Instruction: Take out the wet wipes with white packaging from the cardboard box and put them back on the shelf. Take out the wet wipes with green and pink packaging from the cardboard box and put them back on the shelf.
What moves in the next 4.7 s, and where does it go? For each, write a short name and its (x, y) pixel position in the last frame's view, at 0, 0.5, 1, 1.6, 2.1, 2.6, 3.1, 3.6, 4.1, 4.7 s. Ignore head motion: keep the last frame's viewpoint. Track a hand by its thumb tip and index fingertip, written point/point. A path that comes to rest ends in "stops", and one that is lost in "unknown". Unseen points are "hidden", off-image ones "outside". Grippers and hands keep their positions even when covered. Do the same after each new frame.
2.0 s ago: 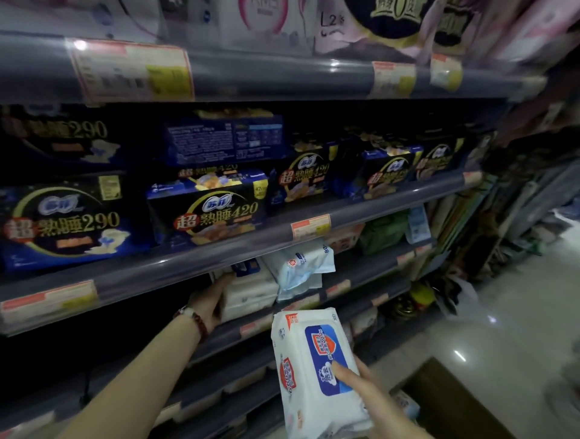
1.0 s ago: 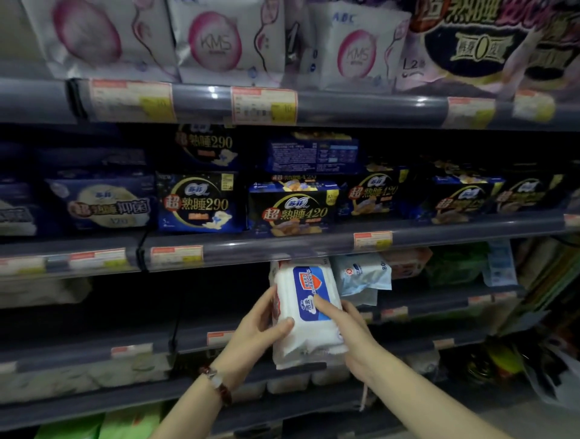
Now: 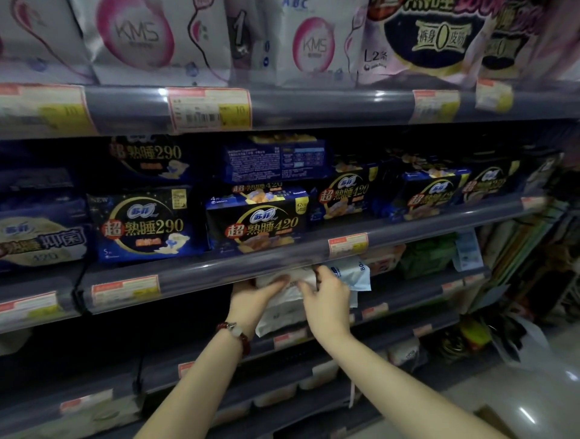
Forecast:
left hand: (289, 279)/(276, 273) (288, 295)/(260, 277) (347, 352)/(344, 340) (528, 387)/(531, 382) outside outside outside outside outside outside
right hand: (302, 279)/(306, 272) (311, 296)/(312, 273) (370, 333)/(367, 326) (571, 436)/(570, 424) outside outside outside outside outside outside

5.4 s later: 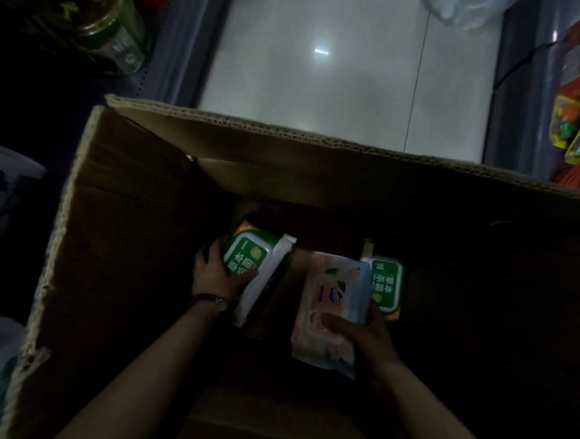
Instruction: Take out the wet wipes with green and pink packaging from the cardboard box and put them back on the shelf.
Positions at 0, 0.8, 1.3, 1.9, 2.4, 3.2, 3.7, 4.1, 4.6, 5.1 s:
pink and blue wet wipes pack: (332, 310) (333, 317) (367, 347) hidden hidden hidden hidden hidden hidden hidden
dark green wet wipes pack: (256, 267) (262, 275) (219, 293) hidden hidden hidden hidden hidden hidden hidden
left hand: (259, 275)/(223, 247) (284, 272)/(265, 273) (251, 292)/(229, 271) unknown
right hand: (319, 325)/(339, 291) (320, 329)/(342, 294) (360, 379)/(373, 312) unknown

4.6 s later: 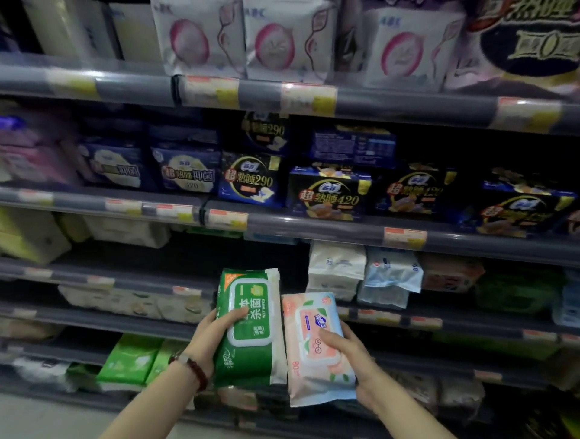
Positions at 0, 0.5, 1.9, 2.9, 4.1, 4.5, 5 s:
pink and blue wet wipes pack: (318, 347) (351, 348) (365, 337) (490, 347) (449, 290) (448, 291) (456, 290)
dark green wet wipes pack: (250, 328) (283, 275) (286, 268) stops
left hand: (251, 314)/(247, 310) (287, 259)/(271, 248) (283, 266)/(276, 263) (436, 325)/(437, 322) (425, 319)/(423, 320) (420, 327)/(422, 326) (476, 352)/(475, 350)
right hand: (311, 343)/(317, 324) (349, 341)/(358, 322) (362, 333)/(368, 315) (477, 347)/(484, 327) (454, 308)/(438, 270) (454, 308)/(436, 268) (494, 326)/(483, 295)

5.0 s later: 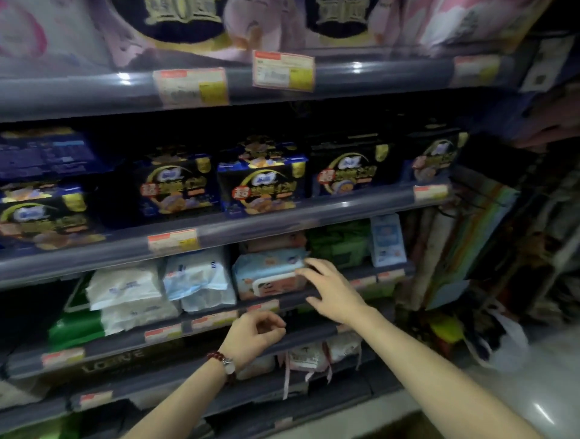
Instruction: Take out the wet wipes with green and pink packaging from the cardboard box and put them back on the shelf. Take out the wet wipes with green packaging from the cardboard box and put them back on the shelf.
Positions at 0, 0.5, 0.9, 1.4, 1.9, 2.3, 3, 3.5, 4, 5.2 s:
light green wet wipes pack: hidden outside outside outside outside outside outside outside outside (403, 365)
dark green wet wipes pack: hidden outside outside outside outside outside outside outside outside (507, 396)
left hand: (284, 330)/(285, 327) (398, 379)/(401, 376) outside outside outside outside outside outside outside (429, 343)/(390, 327)
right hand: (307, 294)/(296, 267) (444, 420)/(442, 391) outside outside outside outside outside outside outside (478, 383)/(522, 345)

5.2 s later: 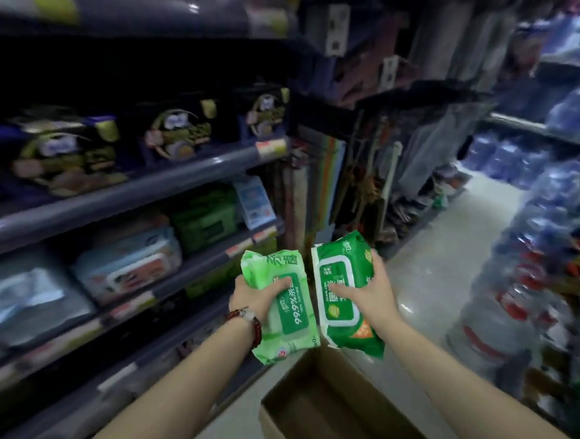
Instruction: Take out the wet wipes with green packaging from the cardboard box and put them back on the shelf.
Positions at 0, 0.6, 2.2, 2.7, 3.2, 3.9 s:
light green wet wipes pack: (281, 304) (83, 430) outside outside outside outside
dark green wet wipes pack: (348, 293) (170, 345) outside outside outside outside
left hand: (291, 275)/(266, 277) (90, 398)/(61, 394) outside unknown
right hand: (330, 292)/(354, 253) (144, 351)/(164, 286) outside outside outside outside

